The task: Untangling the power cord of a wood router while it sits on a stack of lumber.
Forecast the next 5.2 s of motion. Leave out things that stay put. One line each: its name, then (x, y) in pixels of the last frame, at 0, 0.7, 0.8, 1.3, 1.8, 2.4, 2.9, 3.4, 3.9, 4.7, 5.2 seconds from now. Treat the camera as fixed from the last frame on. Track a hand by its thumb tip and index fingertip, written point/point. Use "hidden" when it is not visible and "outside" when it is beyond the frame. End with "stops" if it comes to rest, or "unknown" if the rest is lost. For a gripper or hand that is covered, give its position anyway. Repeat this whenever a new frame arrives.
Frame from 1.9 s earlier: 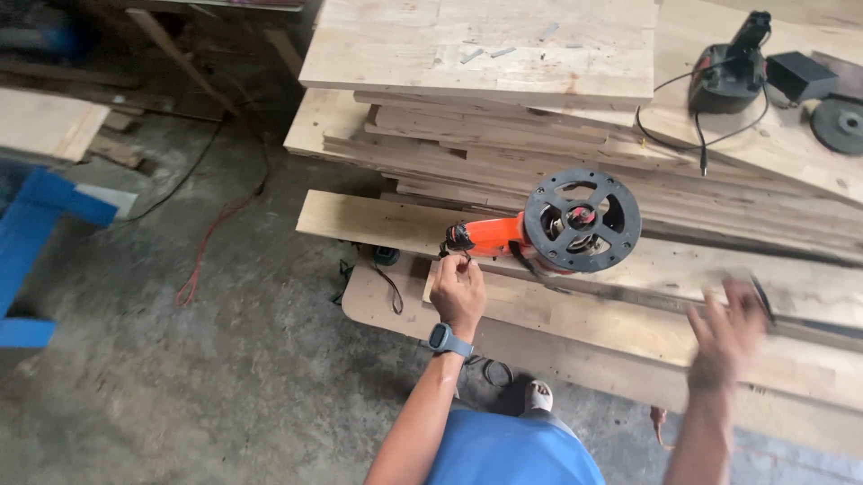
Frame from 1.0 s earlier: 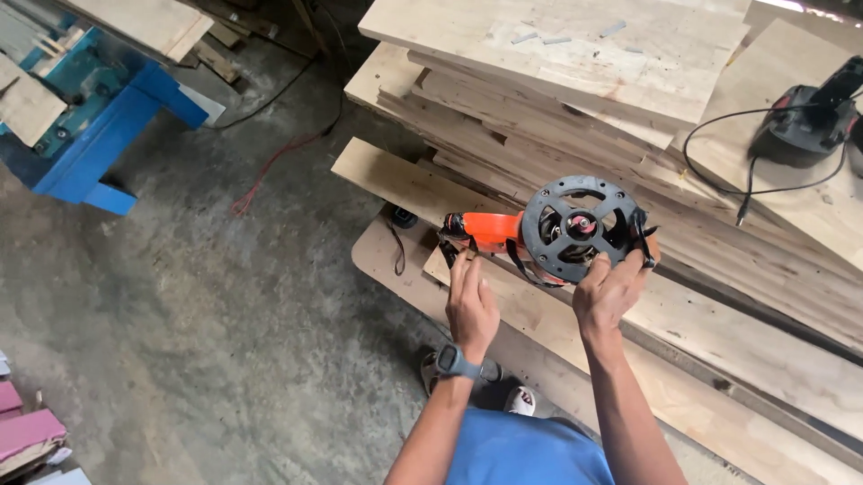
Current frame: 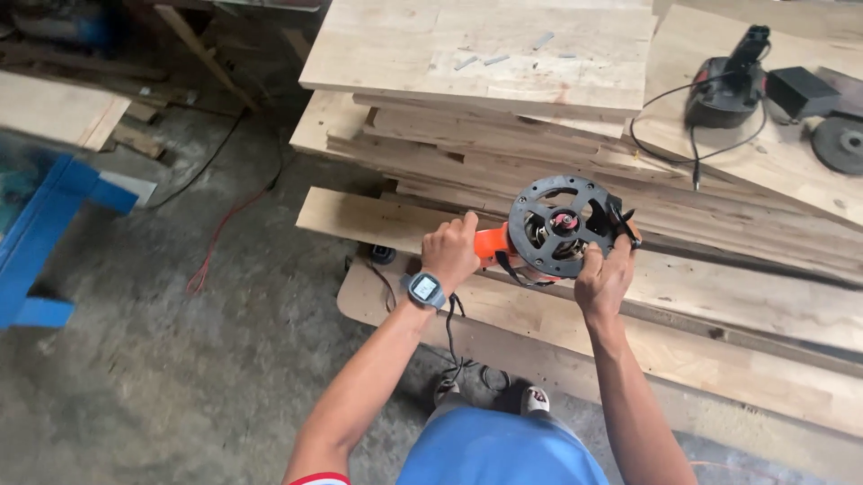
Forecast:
orange wood router with round black base: (546, 232) (529, 239) (529, 239) (538, 232) (534, 229) (529, 236) stops
black power cord: (537, 283) (454, 318) (454, 312) (447, 304) (471, 337) (503, 381) (445, 319) (450, 321) (444, 316) (423, 308) (439, 315)
thin black tie strip: (458, 277) (458, 277) (458, 277) (458, 277) (458, 277) (458, 277) (452, 273) (470, 273) (473, 270) stops
left hand: (467, 249)/(473, 223) (434, 284)/(418, 243) (439, 259)/(444, 228) (490, 255)/(480, 239) (494, 249)/(482, 213) (411, 361)/(424, 345) (352, 299)/(355, 277) (428, 271)/(436, 273) (421, 270)/(442, 275) (413, 254)/(434, 266) (414, 255)/(400, 228)
right hand: (595, 245)/(617, 219) (484, 319)/(499, 299) (461, 312)/(479, 291) (551, 322)/(558, 286) unknown

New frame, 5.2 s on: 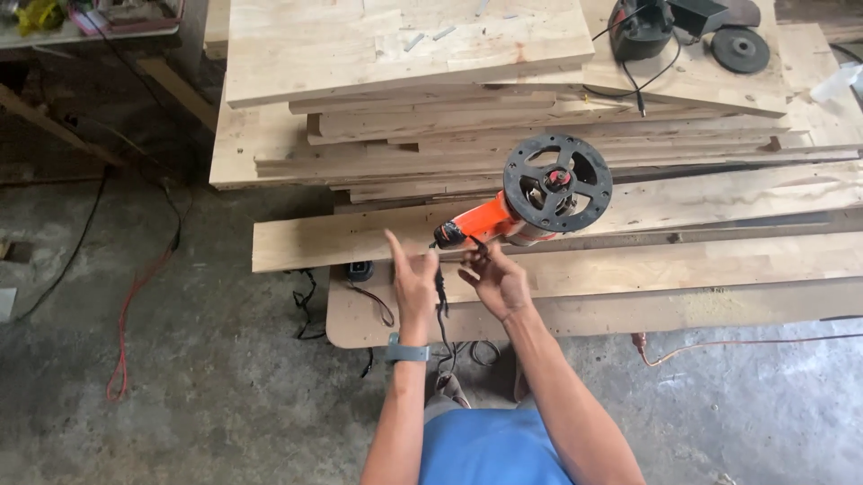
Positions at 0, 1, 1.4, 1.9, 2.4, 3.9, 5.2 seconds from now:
black power cord: (442, 303) (442, 303) (442, 303) (444, 312) (462, 320) (441, 272) (434, 299)
thin black tie strip: (476, 242) (477, 277) (456, 265) (438, 285) (437, 279) (492, 271) (415, 278)
left hand: (431, 248)/(398, 228) (483, 226)/(477, 208) (407, 215)/(414, 196) (440, 264)/(439, 257) (436, 287)/(438, 288) (494, 307)/(458, 275) (430, 285)/(452, 293)
right hand: (495, 240)/(481, 249) (509, 302)/(504, 272) (469, 277)/(463, 277) (451, 285)/(438, 283) (457, 270)/(449, 285) (458, 266)/(459, 276) (421, 294)/(416, 294)

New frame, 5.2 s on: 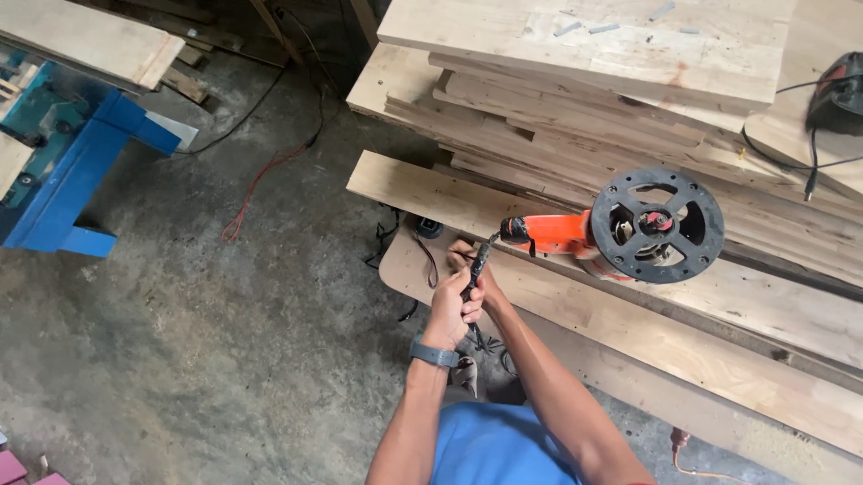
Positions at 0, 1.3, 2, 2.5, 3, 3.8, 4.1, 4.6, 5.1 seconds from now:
black power cord: (472, 283) (474, 263) (473, 274) (472, 282) (478, 281) (463, 271) (473, 245) (465, 297) (471, 285)
thin black tie strip: (464, 256) (492, 269) (477, 278) (446, 248) (473, 254) (472, 236) (471, 243) (493, 273) (485, 270)
left hand: (469, 267)/(484, 284) (464, 261)/(475, 252) (461, 263)/(472, 255) (462, 266)/(471, 257) (471, 272)/(470, 245) (474, 265)/(469, 253) (465, 246)/(467, 258) (461, 250)/(469, 272) (466, 257)/(480, 274)
right hand: (460, 272)/(457, 270) (499, 272)/(492, 285) (472, 278)/(467, 288) (442, 244)/(433, 248) (491, 275)/(481, 281) (478, 236)/(477, 243) (491, 243)/(486, 258) (519, 281)/(514, 295) (488, 254)/(485, 257)

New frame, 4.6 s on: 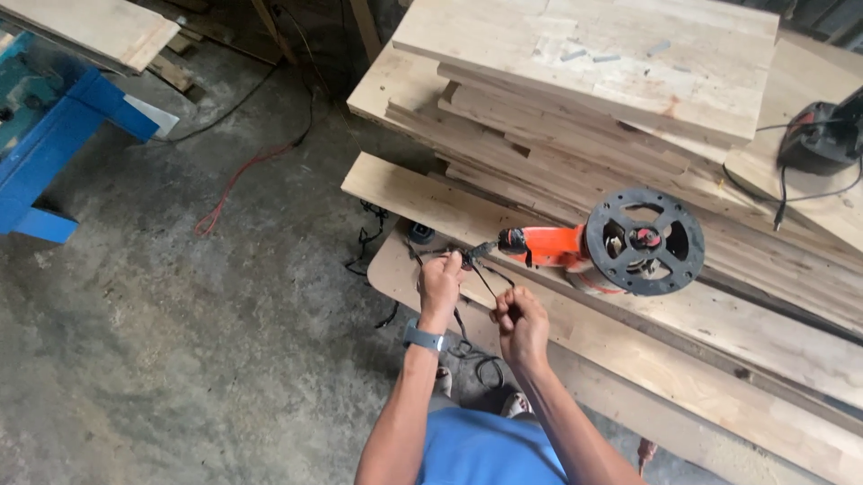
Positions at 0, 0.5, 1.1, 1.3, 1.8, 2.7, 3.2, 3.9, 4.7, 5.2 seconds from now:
black power cord: (457, 303) (465, 291) (463, 283) (465, 279) (460, 268) (469, 285) (467, 280) (470, 261) (465, 276) (460, 285)
thin black tie strip: (488, 280) (476, 278) (449, 251) (442, 250) (474, 247) (446, 263) (439, 258) (480, 248) (477, 269) (496, 275)
left hand: (457, 257)/(463, 279) (461, 263)/(474, 281) (465, 274)/(448, 240) (466, 278)/(449, 240) (463, 261)/(474, 264) (466, 265)/(481, 283) (472, 282)/(444, 239) (464, 256)/(475, 271) (462, 262)/(476, 280) (457, 262)/(468, 278)
right hand: (513, 289)/(507, 302) (480, 262)/(477, 265) (496, 287)/(483, 287) (475, 269)/(470, 249) (478, 248)/(476, 265) (462, 276)/(428, 260) (512, 273)/(509, 277) (488, 259)/(489, 274) (471, 273)/(468, 274) (531, 302)/(522, 284)

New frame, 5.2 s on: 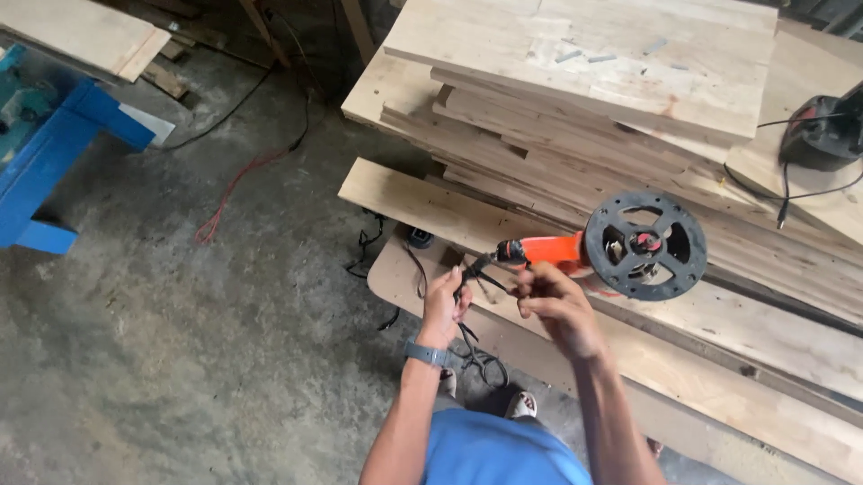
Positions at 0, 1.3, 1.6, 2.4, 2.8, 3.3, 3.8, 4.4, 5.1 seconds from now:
black power cord: (460, 290) (454, 273) (468, 264) (471, 279) (468, 278) (461, 285) (457, 290) (465, 257) (458, 253)
thin black tie strip: (495, 283) (470, 294) (473, 280) (450, 253) (464, 261) (471, 263) (472, 269) (468, 259) (478, 278)
left hand: (456, 267)/(467, 283) (463, 269)/(461, 259) (458, 258)/(458, 262) (460, 271)/(470, 298) (463, 282)/(461, 260) (462, 286)/(468, 263) (472, 283)/(463, 268) (449, 253)/(453, 263) (447, 242)/(452, 262)
right hand: (532, 309)/(522, 291) (481, 266)/(467, 276) (473, 280)/(465, 291) (432, 240)/(423, 237) (478, 286)/(471, 281) (469, 280)/(467, 260) (462, 253)/(465, 261) (475, 281)/(475, 284) (512, 350)/(494, 312)

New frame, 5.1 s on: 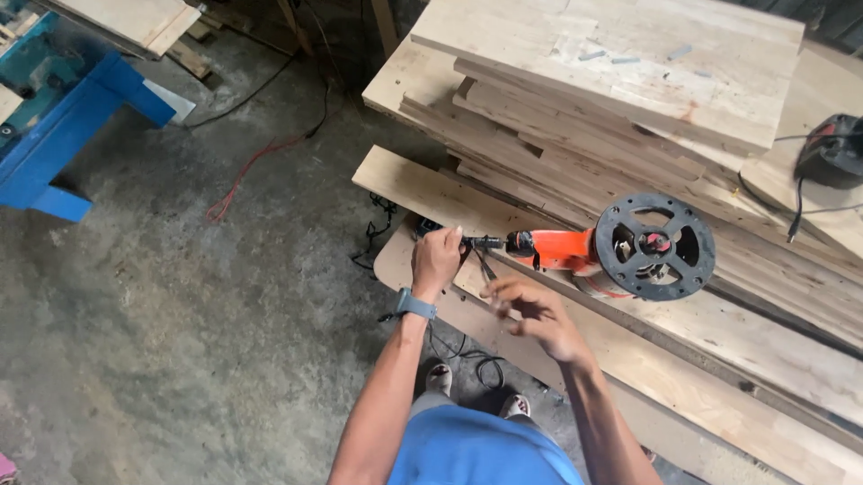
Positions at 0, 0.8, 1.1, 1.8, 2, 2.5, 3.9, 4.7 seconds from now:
black power cord: (467, 245) (466, 265) (475, 257) (479, 267) (473, 265) (480, 279) (452, 304) (477, 319)
thin black tie strip: (485, 268) (508, 279) (505, 282) (469, 271) (484, 270) (536, 279) (367, 240) (421, 252)
left hand: (457, 233)/(460, 254) (471, 262)/(474, 254) (473, 252)/(468, 256) (473, 254)/(476, 280) (469, 258)/(471, 271) (480, 287)/(491, 235) (364, 275)/(368, 229) (463, 314)/(471, 311)
right hand: (514, 341)/(499, 303) (507, 300)/(507, 308) (505, 308)/(509, 322) (460, 269)/(458, 278) (462, 284)/(469, 286) (567, 289)/(564, 256) (507, 265)/(501, 245) (475, 336)/(480, 324)

